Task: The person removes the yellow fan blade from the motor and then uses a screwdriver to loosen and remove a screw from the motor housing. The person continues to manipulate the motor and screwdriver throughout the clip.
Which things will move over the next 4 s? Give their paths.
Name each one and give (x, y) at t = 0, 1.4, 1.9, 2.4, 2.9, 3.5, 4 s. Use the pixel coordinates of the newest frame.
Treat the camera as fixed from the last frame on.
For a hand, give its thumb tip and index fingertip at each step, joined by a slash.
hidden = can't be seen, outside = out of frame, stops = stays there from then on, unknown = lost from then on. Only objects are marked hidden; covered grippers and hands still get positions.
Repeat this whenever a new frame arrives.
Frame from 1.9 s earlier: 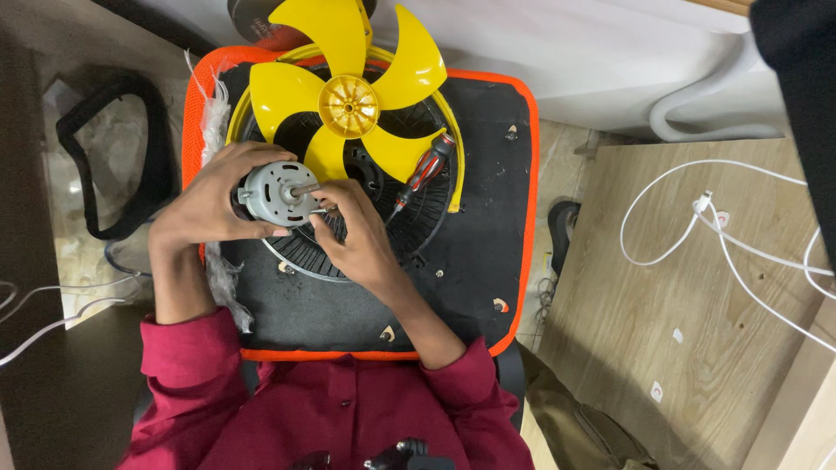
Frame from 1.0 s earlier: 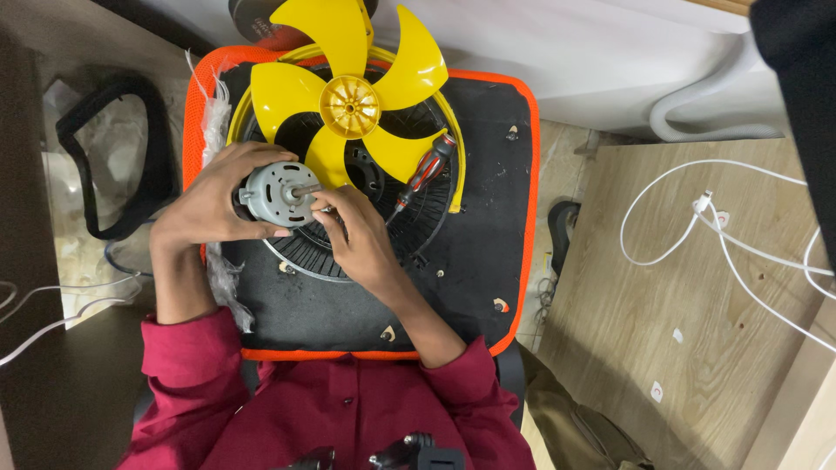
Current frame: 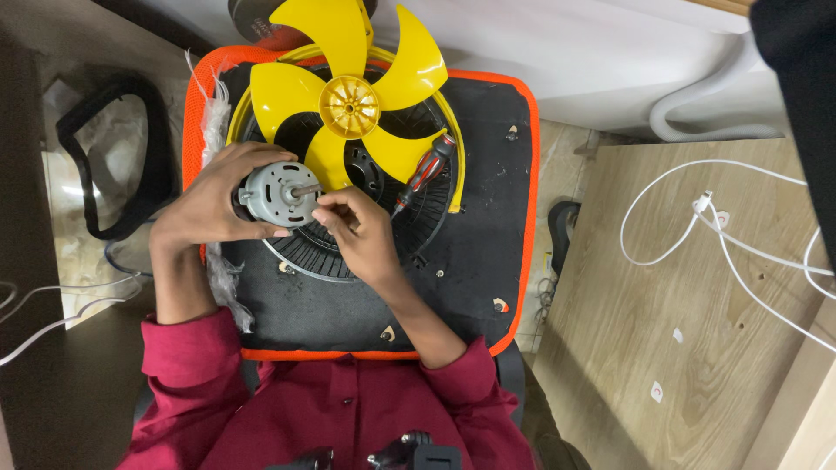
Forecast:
grey metal fan motor: (280, 193) (253, 185) (222, 195) (254, 185) (279, 182) (299, 182) (300, 182)
thin metal screw: (319, 206) hidden (345, 182) (352, 193) (348, 197) (324, 217) (321, 213)
left hand: (282, 239)/(291, 156) (180, 178)/(259, 142) (145, 188)/(228, 158) (192, 183)/(251, 141) (313, 224)/(241, 147) (327, 203)/(277, 159) (329, 205)/(280, 160)
right hand: (315, 213)/(319, 204) (363, 202)/(343, 189) (361, 198)/(353, 177) (358, 202)/(354, 190) (363, 204)/(359, 191) (333, 219)/(334, 212) (327, 223)/(325, 217)

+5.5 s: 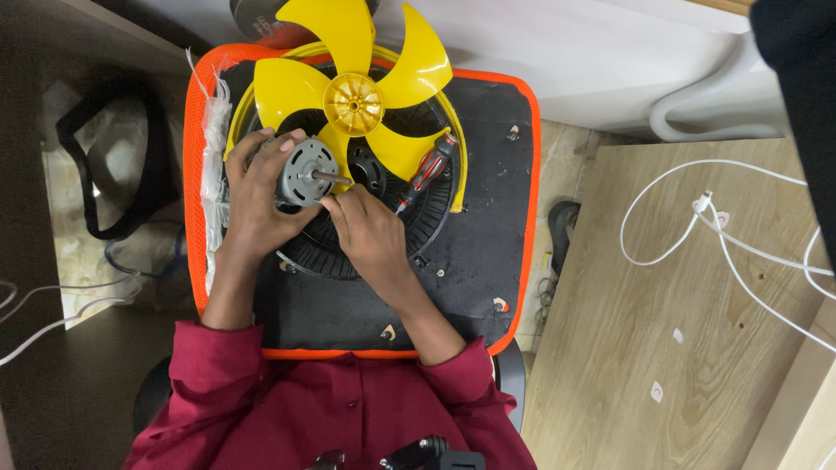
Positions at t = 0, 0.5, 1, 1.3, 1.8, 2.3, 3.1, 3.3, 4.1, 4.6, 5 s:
left hand: (324, 199)/(294, 141) (324, 201)/(299, 146) (323, 198)/(299, 147) (323, 198)/(303, 149) stops
right hand: (322, 201)/(341, 203) (321, 213)/(318, 196) (317, 203)/(328, 198) (312, 203)/(329, 195) (315, 207)/(317, 196) (326, 217)/(315, 198) (331, 217)/(317, 199) (330, 219)/(316, 201) (325, 215)/(315, 200) (336, 218)/(323, 200) (333, 213)/(324, 199)

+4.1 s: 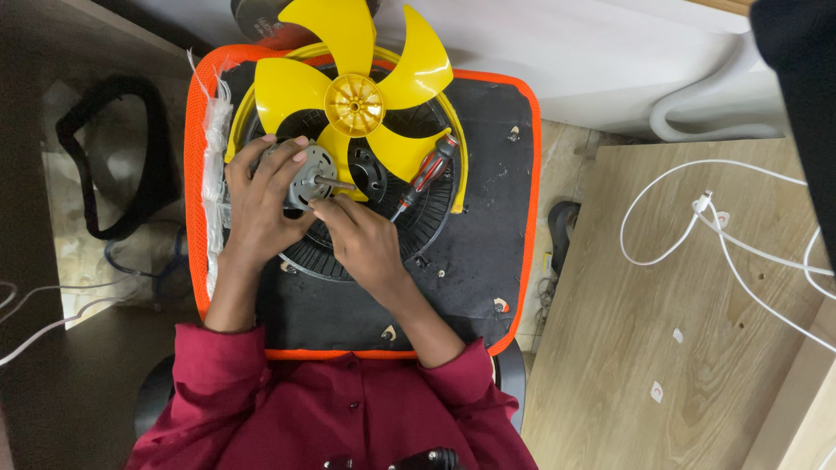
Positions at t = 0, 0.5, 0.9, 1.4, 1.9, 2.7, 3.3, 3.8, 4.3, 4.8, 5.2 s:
left hand: (318, 199)/(303, 152) (319, 199)/(304, 152) (318, 199)/(306, 154) (320, 198)/(300, 152) (321, 200)/(302, 151) (316, 200)/(303, 153) (321, 198)/(273, 157) (330, 214)/(264, 186) (332, 215)/(275, 192) (329, 205)/(290, 176) (327, 195)/(271, 159)
right hand: (325, 216)/(314, 200) (336, 218)/(323, 200) (332, 213)/(323, 199) (317, 208)/(318, 198) (331, 215)/(321, 198) (317, 209)/(318, 192) (337, 204)/(332, 189) (346, 203)/(352, 196) (344, 202)/(352, 194) (344, 190)/(354, 185) (354, 189)/(345, 169)

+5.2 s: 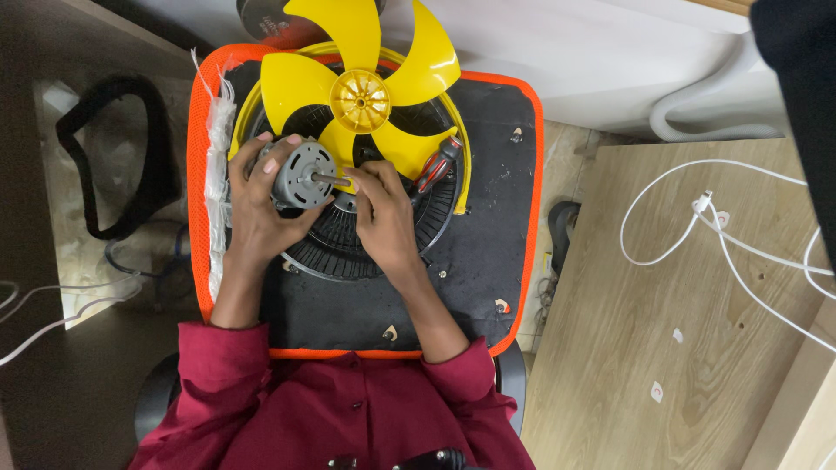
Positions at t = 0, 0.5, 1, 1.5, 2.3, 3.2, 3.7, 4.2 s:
left hand: (330, 194)/(275, 158) (327, 193)/(265, 151) (326, 193)/(267, 154) (327, 191)/(271, 156) (323, 178)/(265, 137) (321, 183)/(263, 139) (321, 183)/(254, 142) (324, 189)/(261, 146)
right hand: (357, 188)/(348, 168) (345, 173)/(344, 163) (336, 163)/(351, 173) (344, 174)/(339, 164) (333, 163)/(337, 148) (323, 169)/(336, 145) (333, 170)/(334, 158) (324, 162)/(340, 157)

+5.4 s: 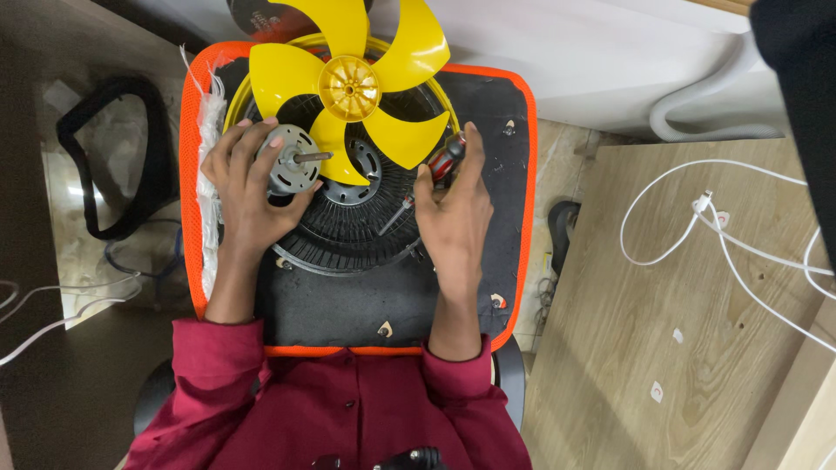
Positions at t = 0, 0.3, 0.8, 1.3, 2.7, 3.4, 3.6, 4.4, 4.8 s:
red and black screwdriver: (428, 179) (425, 158) (432, 152) (429, 157) (422, 148) stops
left hand: (316, 183)/(281, 136) (322, 186)/(291, 138) (265, 184)/(277, 136) (273, 155)/(280, 130) (253, 173)/(281, 128) (260, 161)/(281, 122) (260, 160)/(282, 121) (267, 153)/(280, 123) (266, 153)/(280, 124)
right hand: (425, 171)/(475, 123) (445, 147)/(507, 116) (449, 154)/(518, 135) (447, 157)/(513, 134) (443, 160)/(509, 127) (445, 160)/(509, 129) (444, 154)/(512, 126) (450, 152)/(513, 119) (443, 156)/(511, 124)

